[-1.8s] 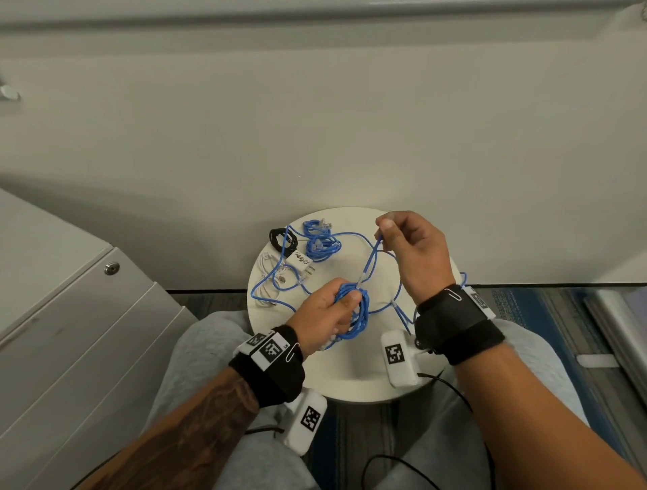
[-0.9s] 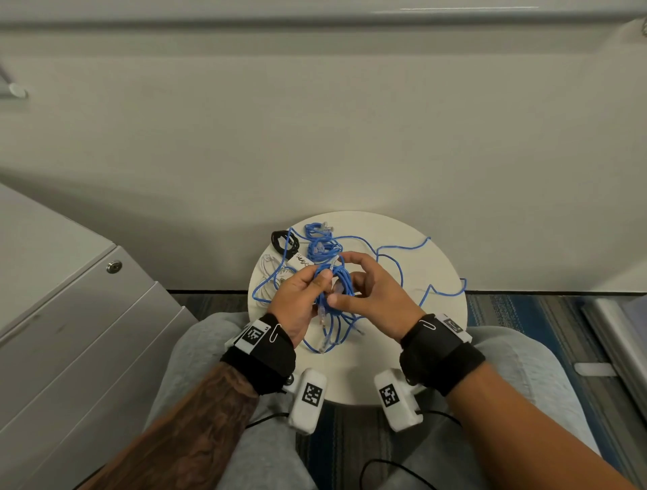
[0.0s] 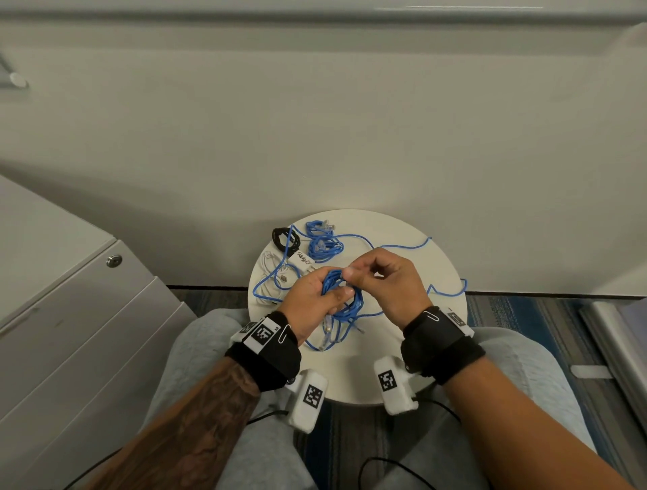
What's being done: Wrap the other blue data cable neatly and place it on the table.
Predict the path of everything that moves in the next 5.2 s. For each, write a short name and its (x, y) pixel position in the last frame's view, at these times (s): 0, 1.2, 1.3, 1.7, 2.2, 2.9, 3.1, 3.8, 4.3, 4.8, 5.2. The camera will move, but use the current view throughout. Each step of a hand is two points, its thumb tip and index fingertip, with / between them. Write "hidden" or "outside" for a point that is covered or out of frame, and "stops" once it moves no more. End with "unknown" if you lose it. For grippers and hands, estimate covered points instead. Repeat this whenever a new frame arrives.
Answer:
coiled blue data cable: (344, 295) (339, 300) (338, 300) (325, 294) (309, 288) (298, 289) (271, 276) (287, 269) (341, 261) (345, 265) (345, 265)
loose blue data cable: (370, 245) (370, 245) (370, 245) (370, 245) (370, 245) (370, 245) (360, 251) (374, 192) (418, 207) (417, 201) (444, 183)
left hand: (348, 289)/(351, 277) (341, 289)/(342, 278) (341, 288)/(342, 277) (328, 270)/(329, 272) (312, 277)/(315, 263) (300, 266)/(304, 266) (261, 248)/(266, 248) (278, 255)/(283, 246) (338, 247)/(335, 239) (371, 212)/(371, 215) (400, 176)/(389, 185)
right hand: (347, 272)/(353, 273) (348, 281)/(350, 278) (348, 281)/(352, 282) (337, 279)/(333, 265) (318, 268)/(320, 262) (302, 244)/(304, 253) (291, 228)/(294, 239) (412, 213)/(401, 194) (445, 235)/(432, 218) (445, 224)/(433, 209) (388, 220)/(392, 208)

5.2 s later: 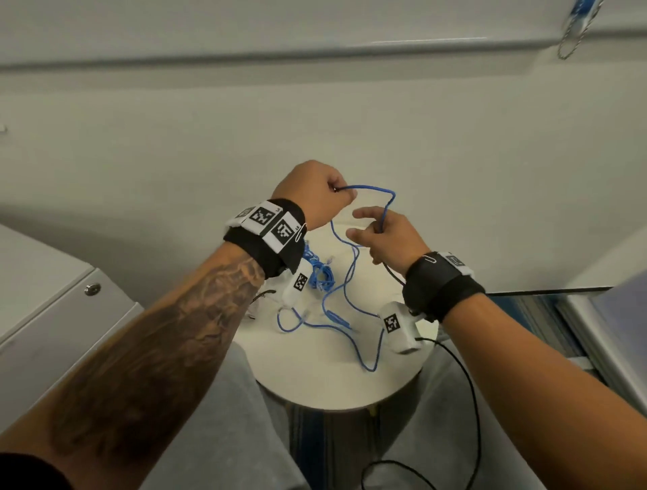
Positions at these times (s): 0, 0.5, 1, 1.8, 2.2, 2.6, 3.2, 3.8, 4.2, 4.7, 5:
loose blue data cable: (388, 192) (380, 169) (413, 177) (337, 206) (386, 168) (369, 181) (397, 192) (340, 206) (332, 204) (360, 172) (385, 144)
long blue data cable: (334, 319) (334, 319) (325, 308) (325, 308) (333, 275) (294, 293) (222, 224) (239, 213) (273, 233) (292, 217) (310, 217)
left hand: (353, 189)/(345, 198) (328, 228)/(320, 207) (293, 261)/(295, 269) (330, 274)/(330, 273) (324, 287)/(322, 273) (287, 273)/(289, 277) (170, 194)/(174, 196) (254, 185)/(266, 172) (324, 190)/(324, 183) (304, 183)/(307, 183) (311, 244)/(310, 221)
right hand: (348, 230)/(352, 218) (352, 182)/(341, 200) (375, 181)/(380, 204) (328, 230)/(329, 245) (346, 191)/(356, 212) (364, 189)/(380, 215) (405, 204)/(410, 226) (329, 223)/(343, 240) (318, 223)/(330, 235) (342, 191)/(334, 216) (355, 170)/(346, 195)

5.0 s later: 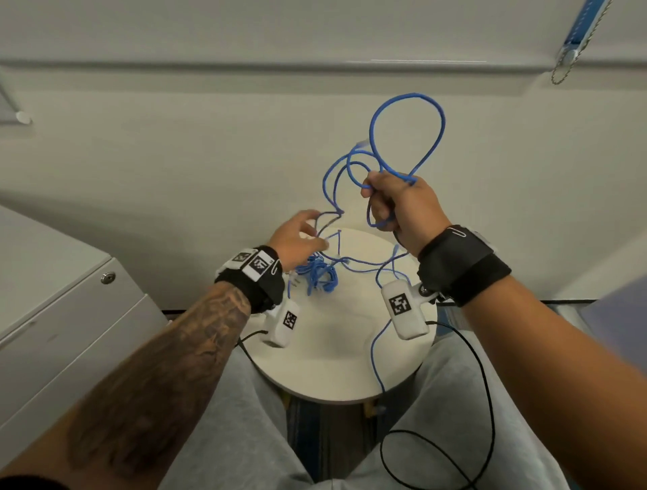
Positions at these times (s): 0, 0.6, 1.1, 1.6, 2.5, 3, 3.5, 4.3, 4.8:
loose blue data cable: (402, 152) (471, 141) (534, 138) (477, 162) (399, 239) (413, 273) (420, 201) (385, 167) (395, 171)
long blue data cable: (332, 214) (332, 213) (306, 192) (328, 187) (275, 151) (253, 145) (315, 159) (332, 201) (346, 204)
left hand: (324, 243)/(323, 221) (300, 227)/(309, 230) (270, 219)/(275, 209) (301, 189)/(313, 191) (218, 88)/(226, 79) (183, 89)/(190, 77) (284, 155)/(293, 153) (335, 168)/(314, 194) (344, 204)/(348, 213)
right hand: (373, 174)/(365, 196) (452, 142)/(425, 171) (517, 140)/(486, 165) (459, 157)/(453, 181) (409, 258)/(418, 265) (435, 289)/(442, 292) (406, 213)/(402, 233) (363, 206)/(383, 201) (379, 187)/(385, 201)

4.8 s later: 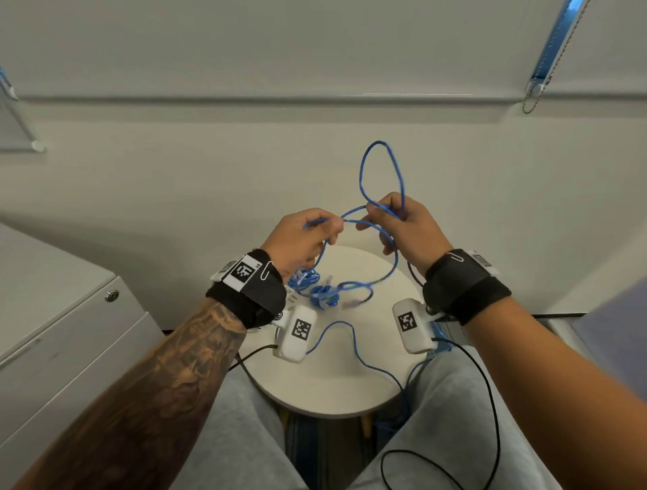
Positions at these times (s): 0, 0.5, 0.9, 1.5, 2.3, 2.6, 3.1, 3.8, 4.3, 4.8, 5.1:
loose blue data cable: (382, 192) (404, 227) (465, 177) (436, 184) (403, 234) (409, 192) (470, 143) (381, 256) (418, 190) (363, 247) (356, 274)
long blue data cable: (339, 222) (290, 186) (322, 257) (334, 259) (315, 234) (340, 340) (393, 338) (332, 271) (321, 326) (323, 322) (326, 323)
left hand: (337, 222)/(340, 231) (259, 182)/(260, 186) (323, 238)/(318, 238) (326, 253)/(332, 252) (286, 209)/(296, 212) (355, 324)/(348, 316) (407, 337)/(426, 336) (328, 252)/(333, 256) (315, 273)/(316, 282) (317, 275)/(321, 287) (315, 274)/(321, 286)
right hand: (368, 206)/(374, 219) (397, 249)/(416, 256) (428, 186)/(440, 202) (400, 211)/(404, 212) (404, 254)/(411, 260) (392, 205)/(398, 216) (423, 138)/(411, 165) (359, 271)/(362, 277) (396, 182)/(398, 201) (367, 261)/(378, 264) (361, 314)/(363, 252)

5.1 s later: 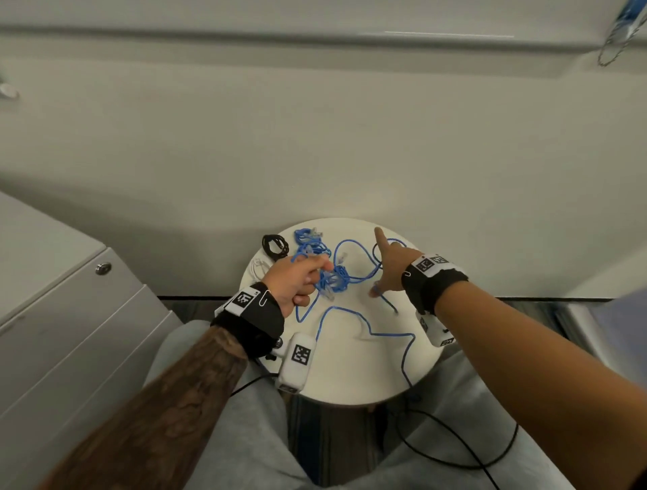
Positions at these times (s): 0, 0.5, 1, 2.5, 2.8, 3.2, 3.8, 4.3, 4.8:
loose blue data cable: (370, 255) (389, 281) (342, 260) stops
long blue data cable: (334, 308) (335, 307) (329, 307) (347, 290) (345, 265) (322, 253) (351, 263) (320, 247) (327, 260)
left hand: (324, 253)/(330, 267) (319, 247)/(327, 260) (317, 249)/(325, 263) (328, 270)/(333, 281) (330, 276)/(339, 281) (318, 219)/(331, 220) (342, 267)/(360, 278) (312, 221)/(327, 215) (324, 258)/(332, 270)
right hand: (372, 296)/(378, 228) (399, 255)/(375, 233) (344, 254)/(339, 211) (368, 244)/(361, 244) (373, 232)/(371, 236) (320, 300)/(329, 317) (365, 248)/(374, 251) (339, 286)/(322, 281) (335, 287)/(334, 292)

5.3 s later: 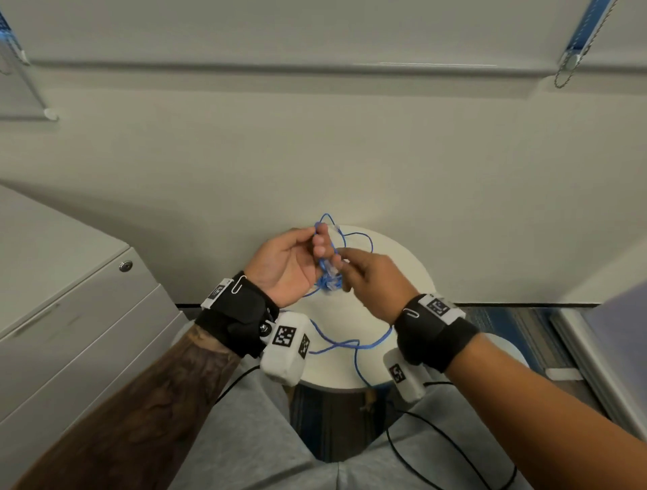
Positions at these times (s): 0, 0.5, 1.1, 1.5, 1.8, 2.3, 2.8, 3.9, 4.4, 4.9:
long blue data cable: (326, 250) (315, 254) (342, 256) (311, 243) (306, 248) (335, 256) (303, 253) (316, 256) (319, 266) (330, 263)
left hand: (317, 233)/(327, 230) (317, 243)/(327, 253) (338, 253)/(341, 272) (297, 217)/(307, 211) (303, 234)/(316, 233) (333, 254)/(350, 262) (294, 229)/(306, 231) (304, 237)/(319, 233) (319, 265)/(327, 275) (326, 246)/(344, 251)
right hand: (339, 261)/(330, 266) (326, 279)/(340, 285) (364, 227)/(369, 229) (329, 277)/(331, 295) (329, 280)/(337, 298) (353, 236)/(352, 250) (320, 287)/(320, 305) (331, 282)/(321, 294) (326, 281)/(332, 292) (353, 251)/(341, 252)

